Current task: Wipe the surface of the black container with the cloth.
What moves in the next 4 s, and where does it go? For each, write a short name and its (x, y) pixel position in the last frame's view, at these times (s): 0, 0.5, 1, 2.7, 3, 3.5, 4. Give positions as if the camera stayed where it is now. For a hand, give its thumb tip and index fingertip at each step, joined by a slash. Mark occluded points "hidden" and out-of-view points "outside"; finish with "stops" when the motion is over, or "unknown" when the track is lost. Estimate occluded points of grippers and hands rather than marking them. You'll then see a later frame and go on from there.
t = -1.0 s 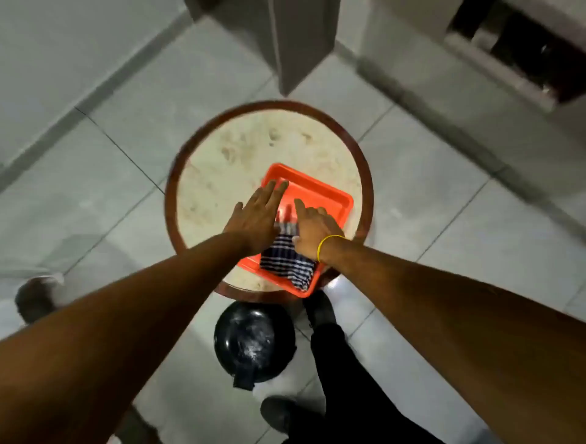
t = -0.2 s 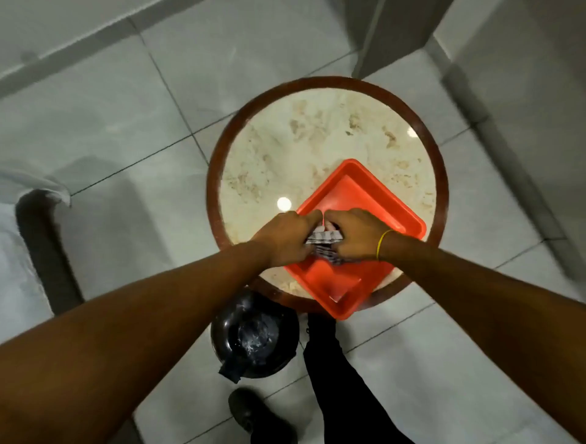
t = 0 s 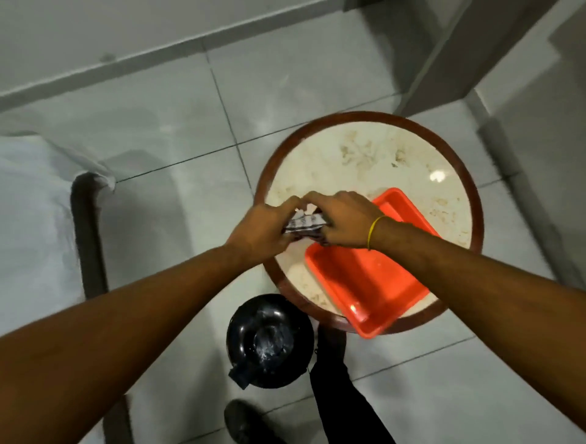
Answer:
navy and white checked cloth: (307, 224) (223, 301) (247, 334) (287, 380) (277, 385) stops
left hand: (301, 232)/(303, 203) (219, 325)/(221, 312) (220, 370)/(227, 375) (228, 377)/(231, 386) (231, 375)/(230, 385) (230, 367)/(238, 381) (234, 371)/(233, 382)
right hand: (321, 231)/(308, 209) (240, 315)/(226, 302) (234, 338)/(235, 313) (304, 366)/(314, 376) (287, 389)/(295, 358) (294, 401)/(273, 404) (281, 410)/(259, 402)

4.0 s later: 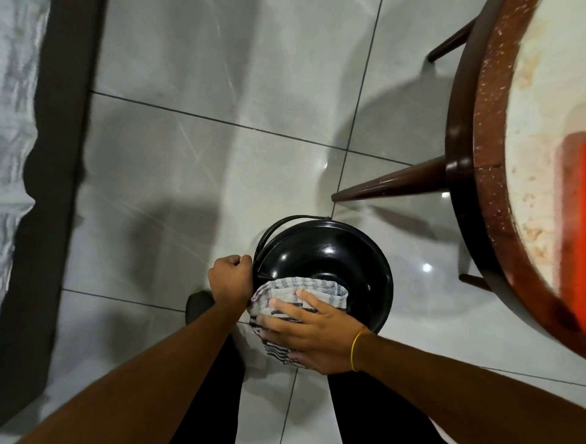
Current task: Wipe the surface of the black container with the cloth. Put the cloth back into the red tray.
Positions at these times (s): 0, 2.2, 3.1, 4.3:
navy and white checked cloth: (297, 319) (331, 312) (294, 311) hidden
left hand: (244, 262)/(240, 277) (246, 267)/(244, 277) (246, 247)/(248, 259) unknown
right hand: (291, 348)/(265, 322) (324, 302)/(356, 314) (285, 337)/(261, 310) unknown

